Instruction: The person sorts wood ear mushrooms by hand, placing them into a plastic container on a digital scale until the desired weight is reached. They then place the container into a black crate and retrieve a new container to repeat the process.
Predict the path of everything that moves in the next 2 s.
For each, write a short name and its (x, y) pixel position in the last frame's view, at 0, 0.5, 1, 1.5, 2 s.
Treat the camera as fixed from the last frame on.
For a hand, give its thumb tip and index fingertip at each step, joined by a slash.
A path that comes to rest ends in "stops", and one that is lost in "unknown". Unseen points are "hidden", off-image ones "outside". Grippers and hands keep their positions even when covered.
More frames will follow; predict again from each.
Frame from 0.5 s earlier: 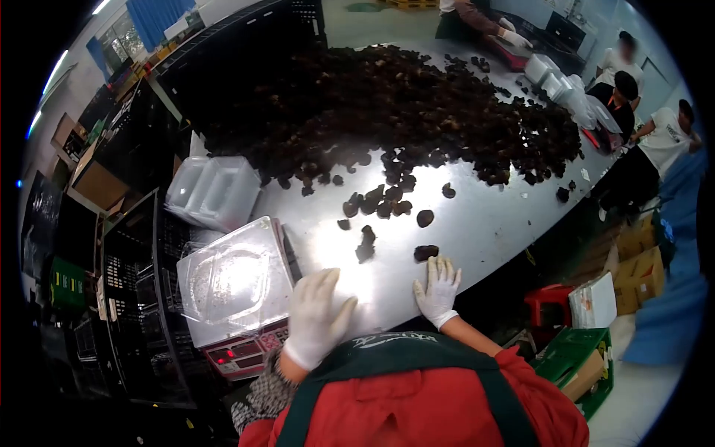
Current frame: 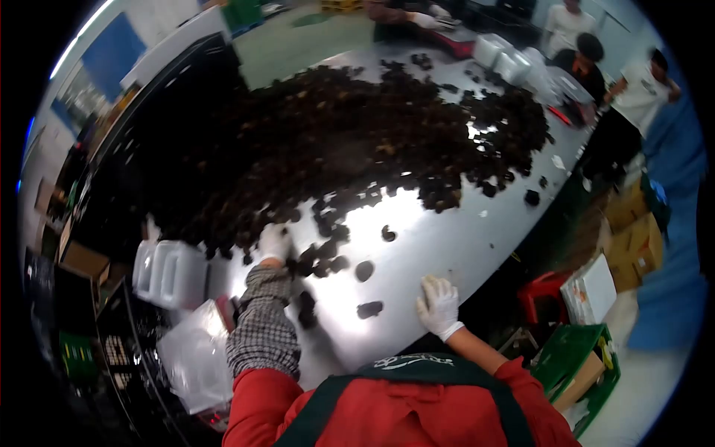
elongated wood ear mushroom clump: (306, 310) (306, 310) (307, 303) (308, 262) (308, 261)
handful of dark wood ear mushrooms: hidden hidden hidden (365, 151) (363, 240)
left hand: (286, 233)/(284, 228) (425, 243)/(438, 222) (321, 303)/(292, 292) (317, 268)/(288, 253) (323, 264)/(292, 248)
right hand: (420, 301)/(425, 281) (421, 305)/(421, 286) (383, 271)/(383, 244) (345, 169)/(353, 145) (342, 196)/(338, 180)

